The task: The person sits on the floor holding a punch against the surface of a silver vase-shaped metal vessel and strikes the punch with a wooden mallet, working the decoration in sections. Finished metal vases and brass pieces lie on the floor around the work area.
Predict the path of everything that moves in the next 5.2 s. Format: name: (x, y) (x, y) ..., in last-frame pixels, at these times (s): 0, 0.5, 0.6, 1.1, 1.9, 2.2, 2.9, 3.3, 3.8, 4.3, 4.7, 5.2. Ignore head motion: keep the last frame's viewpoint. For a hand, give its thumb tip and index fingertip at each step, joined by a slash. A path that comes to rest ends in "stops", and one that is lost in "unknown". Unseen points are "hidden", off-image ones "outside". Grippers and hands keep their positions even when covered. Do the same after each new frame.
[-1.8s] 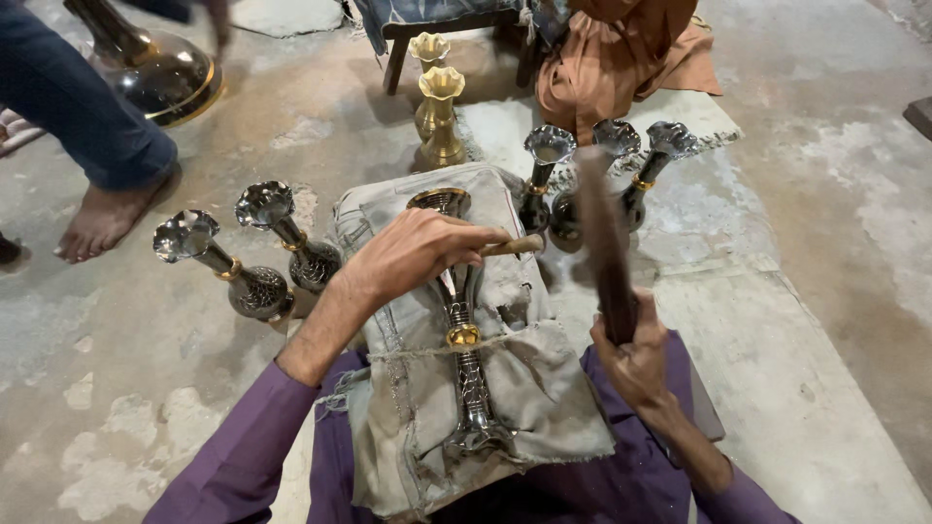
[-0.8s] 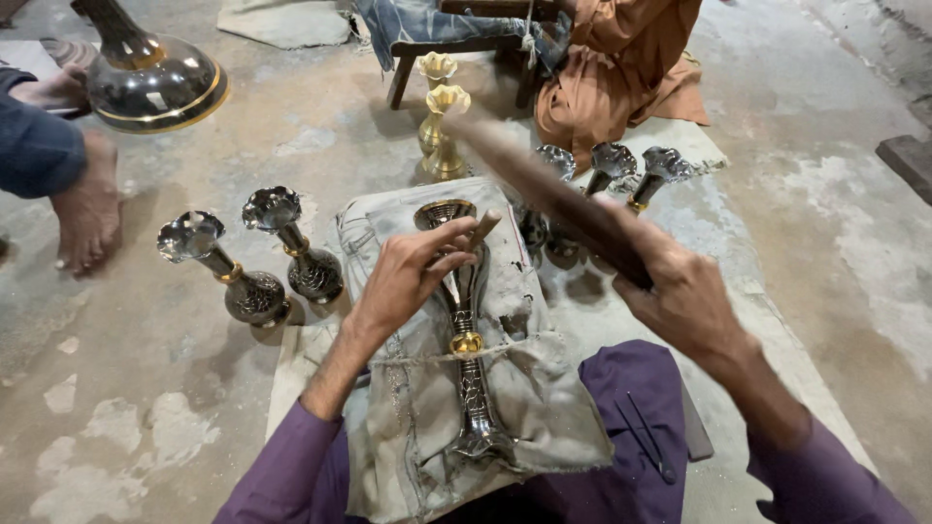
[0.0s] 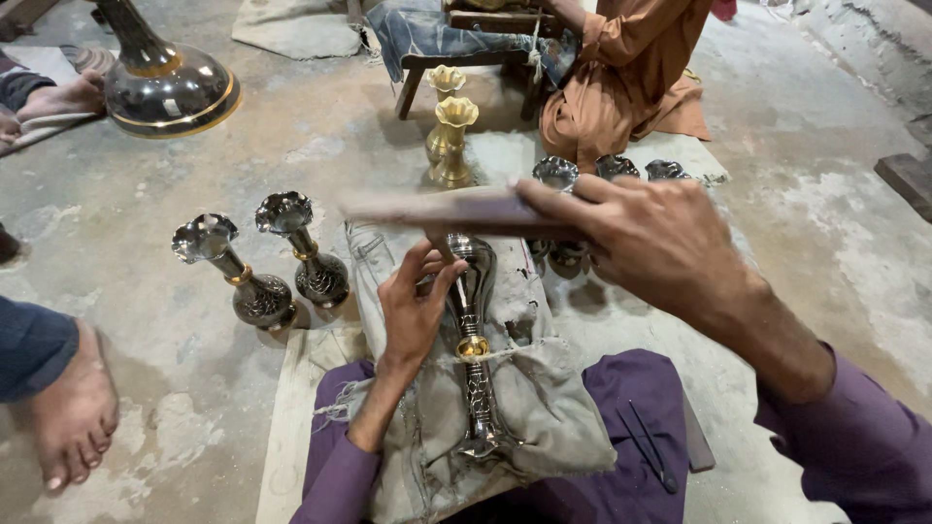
long wooden mallet stick: (488, 214) (482, 218) (454, 207) (492, 215) (512, 216) (485, 215) (523, 214) (532, 227) (539, 239) (556, 245) (548, 243) (539, 273)
slim metal punch: (443, 252) (438, 258) (439, 259) (443, 253) (441, 263) (440, 258) (447, 252) (463, 253) (477, 254) (493, 258) (493, 255) (474, 256)
left hand: (462, 260)/(444, 226) (460, 264)/(435, 235) (460, 264)/(436, 236) (462, 264)/(444, 233) (457, 260)/(430, 238) (461, 258)/(439, 235) (460, 260)/(446, 229) (467, 263)/(466, 227) (470, 270)/(472, 233) (483, 276)/(497, 240) (476, 272)/(490, 234) (466, 278)/(472, 236)
right hand: (569, 235)/(527, 187) (558, 231)/(504, 185) (545, 228)/(507, 171) (581, 240)/(533, 186) (569, 225)/(520, 189) (552, 222)/(502, 180) (570, 231)/(528, 181) (573, 261)/(555, 203) (596, 291)/(580, 222) (580, 293)/(599, 234) (583, 297)/(586, 239) (578, 319)/(560, 259)

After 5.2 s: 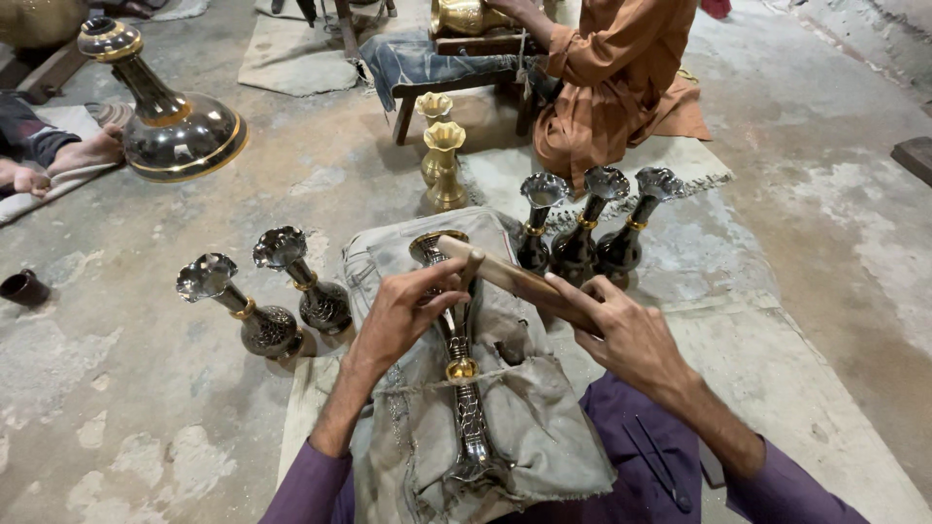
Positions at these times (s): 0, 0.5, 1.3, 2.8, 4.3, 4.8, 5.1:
long wooden mallet stick: (536, 288) (557, 246) (535, 248) (517, 235) (515, 215) (555, 269) (561, 280)
slim metal punch: (467, 277) (473, 278) (456, 281) (437, 286) (462, 274) (491, 283) (499, 294)
left hand: (461, 298)/(464, 257) (464, 299)/(468, 260) (454, 298)/(450, 260) (455, 293)/(432, 259) (460, 296)/(457, 258) (483, 305)/(494, 269) (484, 315)/(504, 281)
right hand: (579, 332)/(555, 273) (572, 306)/(591, 228) (570, 269)/(541, 225) (558, 245)/(513, 208) (563, 271)/(554, 205) (580, 302)/(574, 266) (589, 314)/(593, 284)

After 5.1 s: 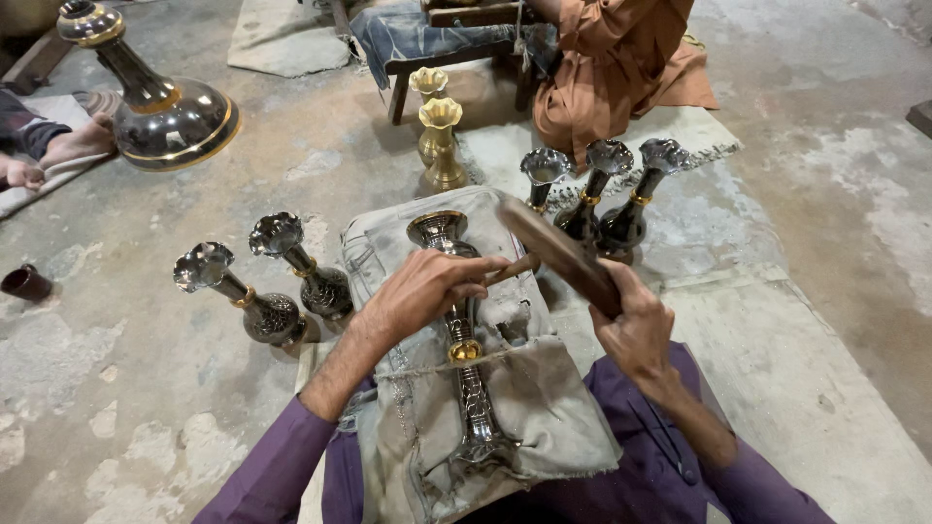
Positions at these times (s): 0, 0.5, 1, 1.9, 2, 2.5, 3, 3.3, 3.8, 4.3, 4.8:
long wooden mallet stick: (564, 259) (590, 284) (654, 284) (628, 325) (573, 307) (576, 262) (580, 163) (526, 203) (471, 191) (514, 210) (526, 208)
slim metal punch: (501, 275) (487, 265) (502, 280) (509, 296) (502, 294) (490, 270) (464, 259) (464, 259) (436, 265) (423, 265) (474, 253)
left hand: (486, 296)/(505, 262) (478, 289)/(502, 254) (483, 293)/(507, 265) (478, 292)/(519, 282) (477, 290)/(516, 280) (469, 286)/(487, 254) (457, 279)/(459, 239) (456, 279)/(457, 241) (448, 277)/(433, 244) (446, 276)/(422, 255) (471, 279)/(472, 240)
right hand: (592, 292)/(597, 262) (595, 318)/(606, 287) (584, 343)/(590, 336) (581, 301)/(593, 291) (576, 310)/(584, 299) (612, 294)/(619, 265) (593, 255)/(618, 168) (577, 254)/(564, 176) (558, 223)/(513, 164) (532, 225)/(465, 184) (582, 253)/(555, 186)

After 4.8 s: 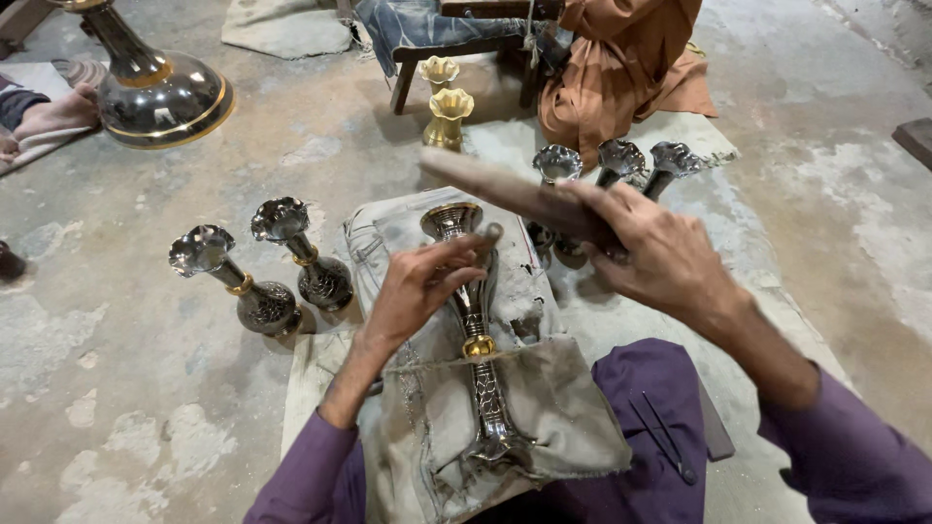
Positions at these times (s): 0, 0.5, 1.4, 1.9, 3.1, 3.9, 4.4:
long wooden mallet stick: (539, 204) (577, 257) (586, 279) (603, 258) (628, 265) (582, 232) (573, 224)
slim metal punch: (484, 247) (498, 261) (501, 275) (520, 254) (520, 266) (464, 244) (459, 257)
left hand: (479, 274)/(482, 234) (484, 282)/(497, 246) (482, 293)/(505, 263) (502, 279)/(522, 242) (497, 281)/(517, 252) (470, 267)/(461, 227) (464, 269)/(454, 232)
right hand: (593, 252)/(570, 183) (619, 288)/(617, 256) (610, 311)/(610, 279) (601, 306)/(610, 275) (594, 289)/(607, 266) (598, 286)/(606, 232) (594, 238)/(569, 196)

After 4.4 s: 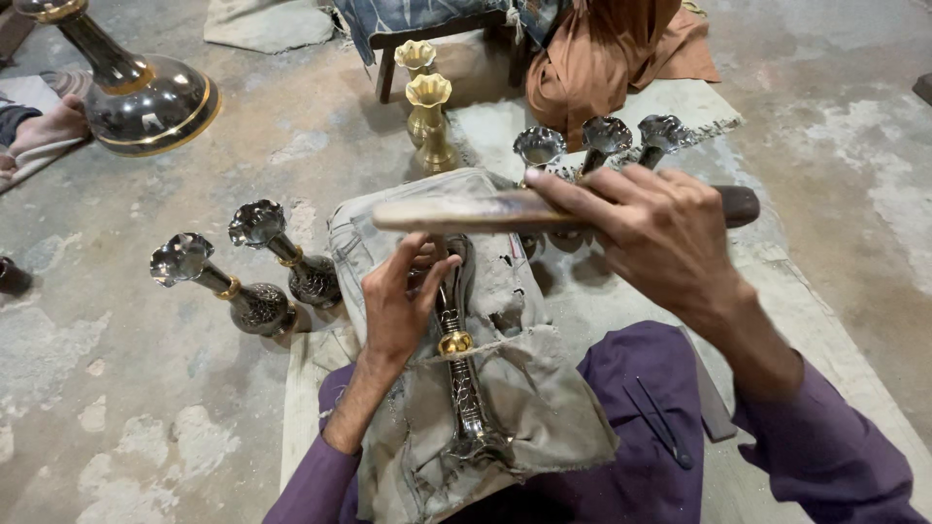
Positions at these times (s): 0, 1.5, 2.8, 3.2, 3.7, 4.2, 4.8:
long wooden mallet stick: (553, 211) (598, 232) (464, 467) (477, 476) (594, 279) (556, 228) (569, 141)
slim metal punch: (441, 250) (498, 250) (415, 339) (404, 336) (407, 199) (445, 193) (447, 194)
left hand: (448, 262)/(434, 226) (484, 275)/(498, 236) (445, 355)/(417, 330) (429, 351)/(407, 327) (430, 221)/(405, 180) (454, 220)/(448, 166) (457, 224)/(451, 175)
right hand: (577, 224)/(546, 183) (600, 268)/(610, 226) (514, 451)/(492, 423) (534, 454)/(508, 425) (539, 355)/(545, 336) (593, 266)/(571, 207) (618, 175)/(583, 113)

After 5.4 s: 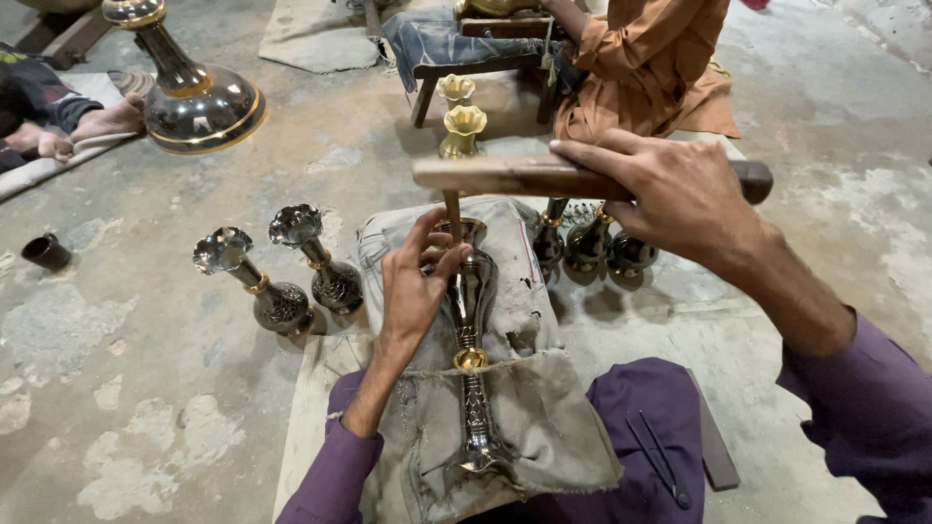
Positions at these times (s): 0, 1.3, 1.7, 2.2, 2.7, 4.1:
long wooden mallet stick: (582, 179) (568, 170) (591, 237) (577, 173) (590, 169) (586, 235)
slim metal punch: (454, 221) (443, 229) (460, 219) (462, 219) (481, 224) (498, 231)
left hand: (472, 240)/(453, 199) (464, 251)/(440, 212) (470, 245)/(454, 197) (469, 248)/(458, 202) (474, 253)/(480, 207) (481, 256)/(495, 215)
right hand: (608, 194)/(565, 145) (606, 195)/(560, 132) (603, 255)/(570, 214) (613, 215)/(589, 154) (613, 230)/(604, 159) (614, 285)/(608, 216)

